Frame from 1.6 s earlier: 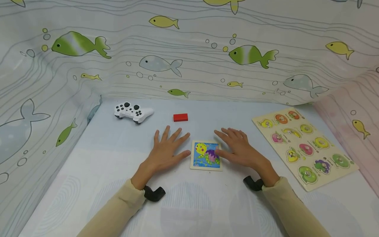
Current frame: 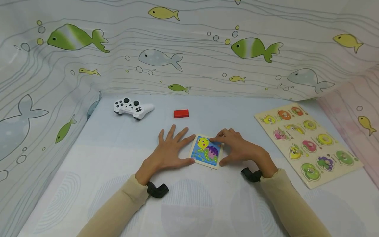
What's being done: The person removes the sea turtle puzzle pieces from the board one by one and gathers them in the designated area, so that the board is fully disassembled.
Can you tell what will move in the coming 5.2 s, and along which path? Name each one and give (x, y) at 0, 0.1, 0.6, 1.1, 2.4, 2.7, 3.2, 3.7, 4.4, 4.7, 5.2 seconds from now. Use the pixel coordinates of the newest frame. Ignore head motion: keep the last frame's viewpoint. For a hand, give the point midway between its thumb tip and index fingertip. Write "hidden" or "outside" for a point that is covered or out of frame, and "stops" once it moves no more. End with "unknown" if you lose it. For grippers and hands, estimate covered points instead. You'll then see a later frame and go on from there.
right hand: (211, 153) (211, 153) (210, 152) (210, 152) (202, 139) (202, 139) (202, 139) (201, 139) (199, 138) (199, 139) (201, 140)

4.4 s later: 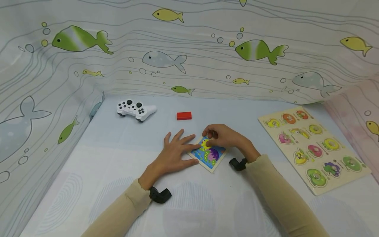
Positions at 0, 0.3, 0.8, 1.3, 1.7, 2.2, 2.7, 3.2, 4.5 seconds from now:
yellow and blue corner jigsaw piece: (205, 141) (205, 141) (206, 141) (212, 136) (215, 125) (214, 125) (213, 122) (209, 115) (209, 114)
right hand: (201, 141) (201, 142) (204, 142) (209, 132) (211, 121) (210, 125) (209, 122) (205, 115) (211, 142)

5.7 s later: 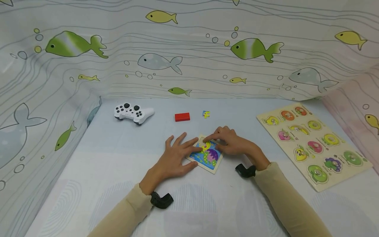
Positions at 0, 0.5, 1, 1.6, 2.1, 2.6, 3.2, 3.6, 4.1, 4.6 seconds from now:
blue and yellow edge jigsaw piece: (210, 145) (210, 144) (210, 144) (210, 144) (210, 141) (212, 134) (220, 122) (220, 119) (219, 116) (219, 115)
right hand: (207, 145) (207, 145) (207, 145) (206, 146) (207, 143) (211, 133) (219, 122) (219, 118) stops

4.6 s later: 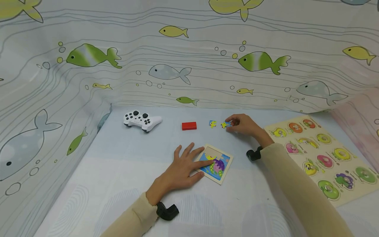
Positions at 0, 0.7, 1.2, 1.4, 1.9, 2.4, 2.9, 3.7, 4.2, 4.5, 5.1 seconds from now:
blue and yellow edge jigsaw piece: (226, 124) (225, 125) (224, 123) (224, 123) (219, 123) (218, 120) (223, 123) stops
right hand: (223, 126) (222, 125) (222, 123) (222, 123) (214, 123) (213, 121) (221, 124) (225, 149) (221, 159) stops

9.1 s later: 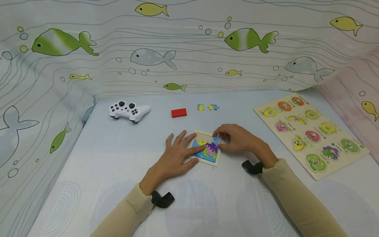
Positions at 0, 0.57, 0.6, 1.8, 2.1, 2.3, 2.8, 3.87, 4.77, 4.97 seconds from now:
blue corner jigsaw piece with purple tip: (217, 140) (217, 140) (217, 140) (223, 128) (227, 123) (230, 120) (230, 117) (228, 111) (227, 107) (227, 107)
right hand: (213, 142) (213, 142) (213, 142) (220, 128) (224, 123) (227, 120) (228, 116) (227, 110) (226, 113) (221, 124)

